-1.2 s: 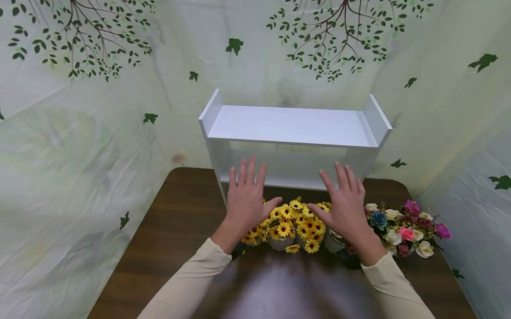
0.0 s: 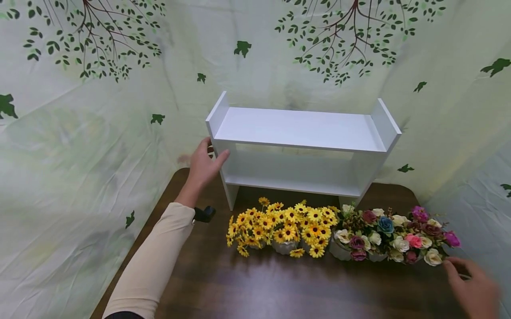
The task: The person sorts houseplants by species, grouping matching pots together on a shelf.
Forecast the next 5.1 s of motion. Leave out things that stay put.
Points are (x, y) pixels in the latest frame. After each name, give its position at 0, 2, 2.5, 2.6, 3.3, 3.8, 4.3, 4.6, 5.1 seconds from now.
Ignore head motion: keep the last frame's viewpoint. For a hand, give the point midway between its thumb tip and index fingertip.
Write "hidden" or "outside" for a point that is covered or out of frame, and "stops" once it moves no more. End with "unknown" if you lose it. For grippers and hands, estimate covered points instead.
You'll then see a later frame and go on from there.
white pot of magenta, burgundy and cream roses: (428, 239) hidden hidden hidden (460, 64) (388, 55) (327, 83) (303, 92) (276, 94)
left hand: (214, 144) (217, 157) stops

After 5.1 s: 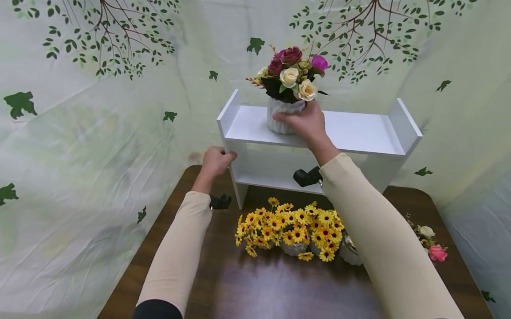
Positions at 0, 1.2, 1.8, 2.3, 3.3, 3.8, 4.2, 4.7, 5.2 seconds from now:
white pot of magenta, burgundy and cream roses: (289, 92) (251, 91) stops
white pot of blue, pink and cream roses: (425, 243) (425, 243) (425, 243) (425, 243) (425, 243) (425, 243) (425, 243) (412, 244) (414, 246)
right hand: (278, 104) (244, 103) (247, 104) (272, 128) (468, 241) (440, 259) unknown

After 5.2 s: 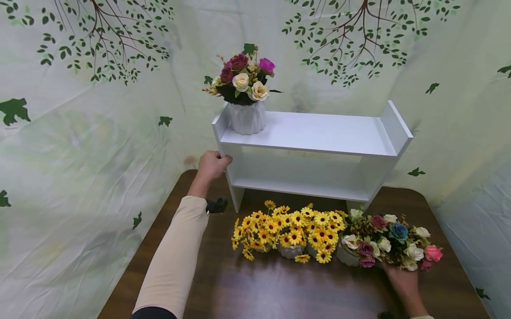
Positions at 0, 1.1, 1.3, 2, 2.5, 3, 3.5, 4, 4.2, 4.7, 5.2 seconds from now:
white pot of blue, pink and cream roses: (404, 244) (467, 236) (473, 220) (452, 130) (437, 68) (352, 78) (317, 82) (303, 90) (300, 93) stops
right hand: (382, 252) (455, 231) (464, 213) unknown

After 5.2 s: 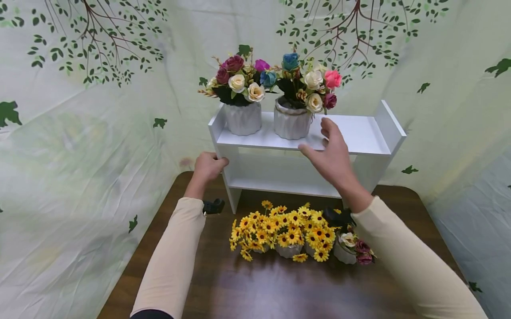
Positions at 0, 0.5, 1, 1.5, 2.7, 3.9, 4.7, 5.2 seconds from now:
white pot of purple and cream roses: (351, 246) (351, 246) (351, 246) (351, 246) (367, 237) (412, 234) hidden hidden
right hand: (304, 133) (373, 207) (406, 254) (363, 259) (344, 237) (386, 234) unknown

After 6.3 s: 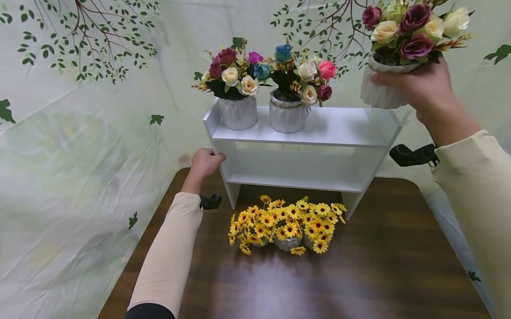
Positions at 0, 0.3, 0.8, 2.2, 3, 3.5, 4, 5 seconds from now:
white pot of purple and cream roses: (402, 51) (378, 64) (363, 78) (357, 91) stops
white pot of yellow daisies: (323, 226) (323, 226) (323, 226) (323, 226) (323, 226) (323, 226) (323, 226) (345, 215)
left hand: (213, 160) (213, 160) (213, 160) (214, 160) (216, 149) stops
right hand: (381, 62) (359, 72) (344, 83) (352, 103) (344, 234) (328, 246) (314, 229) unknown

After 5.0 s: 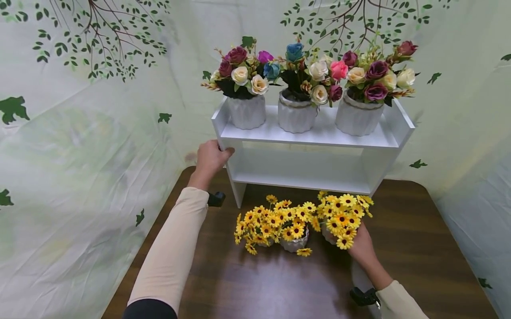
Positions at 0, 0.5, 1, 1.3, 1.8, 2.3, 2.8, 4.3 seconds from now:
white pot of yellow daisies: (354, 218) (369, 211) (342, 187) (321, 170) (287, 162) (265, 159) (255, 157) (256, 155)

